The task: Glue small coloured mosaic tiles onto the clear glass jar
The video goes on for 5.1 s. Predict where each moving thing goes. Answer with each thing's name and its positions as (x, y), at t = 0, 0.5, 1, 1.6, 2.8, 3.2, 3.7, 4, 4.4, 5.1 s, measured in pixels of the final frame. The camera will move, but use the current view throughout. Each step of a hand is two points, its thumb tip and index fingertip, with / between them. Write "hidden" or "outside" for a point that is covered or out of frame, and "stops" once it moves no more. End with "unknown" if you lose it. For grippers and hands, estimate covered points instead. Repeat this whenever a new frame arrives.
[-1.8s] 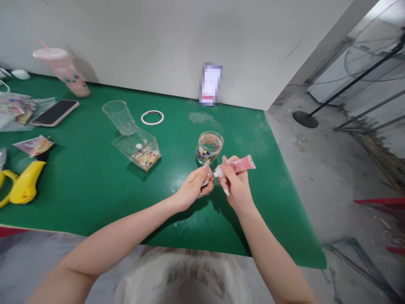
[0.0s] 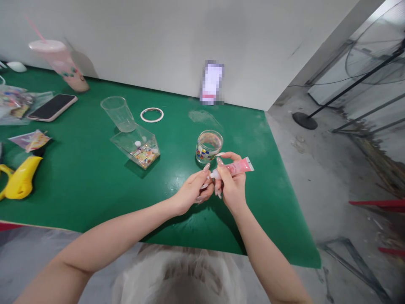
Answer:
pink glue tube: (235, 168) (234, 169) (234, 169) (230, 173) (229, 176) (227, 177) (224, 184) (237, 179) (252, 166) (244, 171)
left hand: (209, 163)/(208, 188) (209, 163)/(205, 186) (208, 164)/(207, 187) (209, 166)/(206, 186) (207, 166)/(203, 187) (207, 167)/(202, 187) (206, 167)/(202, 187) (207, 165)/(202, 187) (207, 165)/(200, 191) (210, 166)/(198, 190)
right hand: (219, 162)/(221, 159) (218, 162)/(221, 161) (218, 163)/(220, 161) (215, 167)/(218, 163) (215, 170)/(215, 165) (214, 170)/(214, 165) (210, 175)/(208, 168) (220, 171)/(224, 163) (236, 156)/(240, 150) (228, 164)/(226, 164)

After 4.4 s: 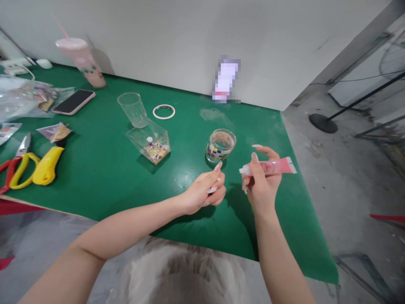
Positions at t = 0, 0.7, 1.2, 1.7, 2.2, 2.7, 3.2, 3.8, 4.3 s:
pink glue tube: (270, 167) (261, 172) (252, 171) (250, 172) (251, 175) (247, 181) (245, 186) (247, 165) (225, 168)
left hand: (222, 164)/(213, 190) (224, 165)/(210, 189) (227, 167)/(215, 193) (224, 165)/(214, 191) (224, 165)/(214, 191) (225, 166)/(215, 191) (224, 166)/(214, 189) (222, 161)/(209, 187) (197, 136)/(195, 160)
right hand: (252, 156)/(256, 150) (244, 164)/(241, 164) (235, 164)/(232, 158) (231, 164)/(230, 157) (230, 166)/(230, 157) (228, 172)/(227, 162) (227, 175)/(225, 163) (227, 166)/(234, 158) (225, 168)/(248, 149)

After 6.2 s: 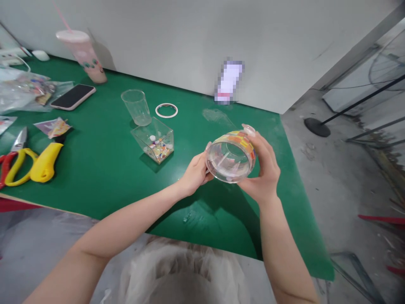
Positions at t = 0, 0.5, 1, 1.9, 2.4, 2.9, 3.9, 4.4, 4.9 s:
glass jar with mosaic tiles: (232, 155) (229, 161) (231, 161) (224, 163) (218, 167) (226, 159) (241, 144) stops
left hand: (219, 150)/(213, 167) (223, 155)/(224, 160) unknown
right hand: (228, 167)/(249, 138) (223, 176)/(245, 142) (225, 175)/(246, 141) (224, 175)/(235, 145) (220, 178)/(222, 151) unknown

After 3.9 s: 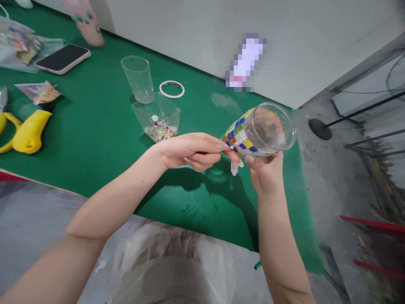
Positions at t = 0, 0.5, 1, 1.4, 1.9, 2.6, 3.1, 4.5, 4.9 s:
glass jar with mosaic tiles: (259, 132) (261, 133) (261, 134) (262, 133) (261, 131) (251, 136) (243, 139) (238, 142) (238, 142)
left hand: (228, 149)/(236, 165) (226, 150)/(234, 163) (228, 150)/(233, 164) (229, 151)/(235, 163) (228, 151)/(236, 163) (218, 123)/(214, 93) (236, 152)/(237, 107) (234, 146)/(237, 117) (233, 147)/(239, 119)
right hand: (242, 156)/(264, 122) (239, 157)/(267, 119) (238, 158)/(269, 116) (241, 157)/(271, 116) (245, 156)/(257, 126) (270, 139)/(245, 125) (259, 143)/(239, 135) (253, 140)/(235, 126) (253, 140)/(236, 126)

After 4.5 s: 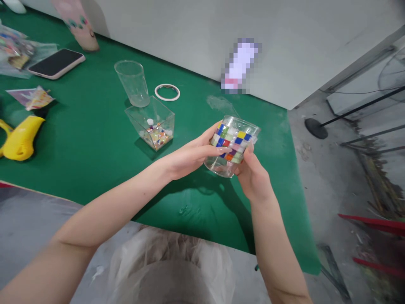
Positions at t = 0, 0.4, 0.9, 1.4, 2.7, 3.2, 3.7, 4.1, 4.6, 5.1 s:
left hand: (227, 150)/(230, 120) (226, 151)/(233, 123) (225, 145)/(233, 123) (227, 145)/(233, 126) (226, 146)/(232, 127) (224, 145)/(230, 130) (225, 146)/(230, 132) (226, 146)/(231, 131) (225, 149)/(231, 131) (224, 153)/(229, 128)
right hand: (245, 144)/(229, 129) (245, 144)/(229, 129) (245, 144)/(230, 129) (242, 145)/(227, 131) (241, 145)/(225, 134) (238, 143)/(222, 135) (237, 143)/(221, 135) (238, 143)/(221, 136) stops

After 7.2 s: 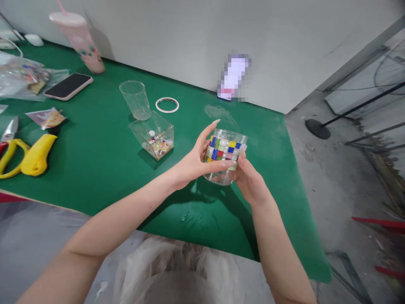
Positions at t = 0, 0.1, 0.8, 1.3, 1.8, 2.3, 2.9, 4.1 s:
left hand: (230, 161)/(218, 121) (230, 166)/(218, 120) (227, 171)/(219, 123) (219, 157)/(220, 125) (219, 155)/(220, 127) stops

